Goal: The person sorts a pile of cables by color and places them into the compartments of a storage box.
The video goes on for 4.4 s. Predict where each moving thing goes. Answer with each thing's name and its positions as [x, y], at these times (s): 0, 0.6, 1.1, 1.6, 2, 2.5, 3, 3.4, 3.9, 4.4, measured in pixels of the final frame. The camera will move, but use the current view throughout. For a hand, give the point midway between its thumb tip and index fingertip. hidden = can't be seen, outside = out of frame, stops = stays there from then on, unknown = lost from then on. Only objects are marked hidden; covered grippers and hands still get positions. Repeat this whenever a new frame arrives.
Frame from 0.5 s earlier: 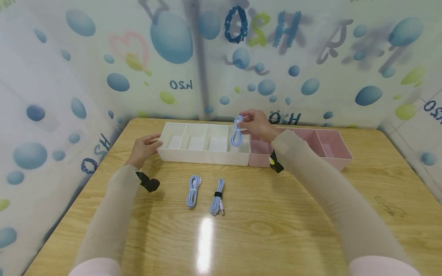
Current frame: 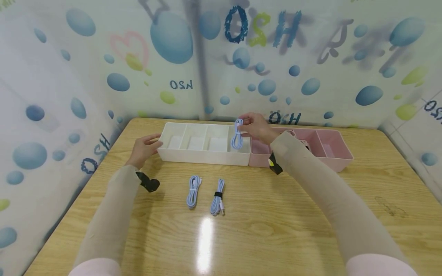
light blue coiled cable with white tie: [237, 134] [236, 137] [235, 139] [234, 140] [234, 140] [233, 141] [233, 142] [233, 143] [237, 146] [239, 146]
right hand: [234, 123] [233, 126] [231, 129] [230, 129] [229, 131] [229, 133] stops

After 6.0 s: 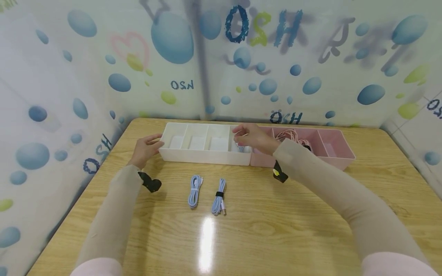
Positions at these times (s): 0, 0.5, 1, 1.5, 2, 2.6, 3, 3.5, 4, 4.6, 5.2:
right hand: [230, 136] [228, 144] [225, 154] [219, 166] [217, 174] [219, 180] [219, 182] [218, 184] stops

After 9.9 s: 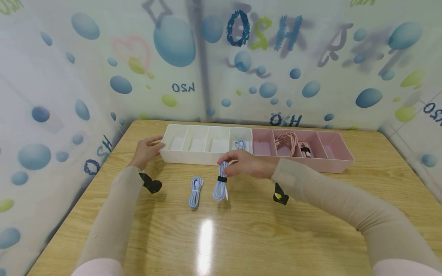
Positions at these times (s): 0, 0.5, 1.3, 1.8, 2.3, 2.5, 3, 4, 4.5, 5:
light blue coiled cable with black strap: [222, 182] [222, 174] [217, 167] [218, 159] [218, 152] [218, 149] [219, 141] [220, 132] stops
right hand: [217, 168] [218, 162] [213, 153] [214, 145] [214, 139] [214, 137] [215, 129] [217, 121] [216, 123] [213, 123]

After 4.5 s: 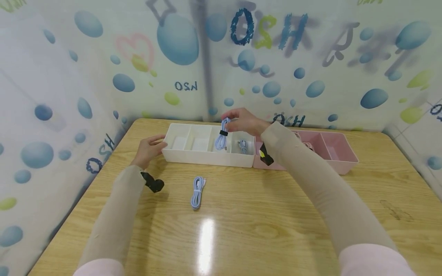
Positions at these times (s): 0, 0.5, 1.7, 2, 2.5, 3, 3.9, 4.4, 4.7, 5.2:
light blue coiled cable with black strap: [223, 134] [221, 135] [217, 139] [216, 139] [215, 141] stops
right hand: [219, 122] [216, 123] [212, 128] [211, 129] [211, 132] stops

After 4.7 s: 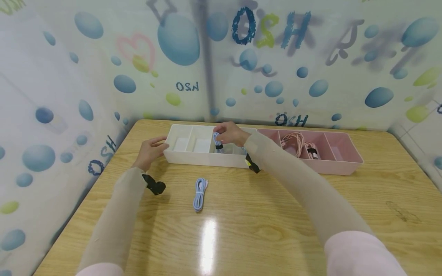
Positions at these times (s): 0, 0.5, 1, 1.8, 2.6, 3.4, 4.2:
right hand: [210, 136] [211, 135] [211, 135] [212, 132] [207, 132] [202, 149] [200, 165]

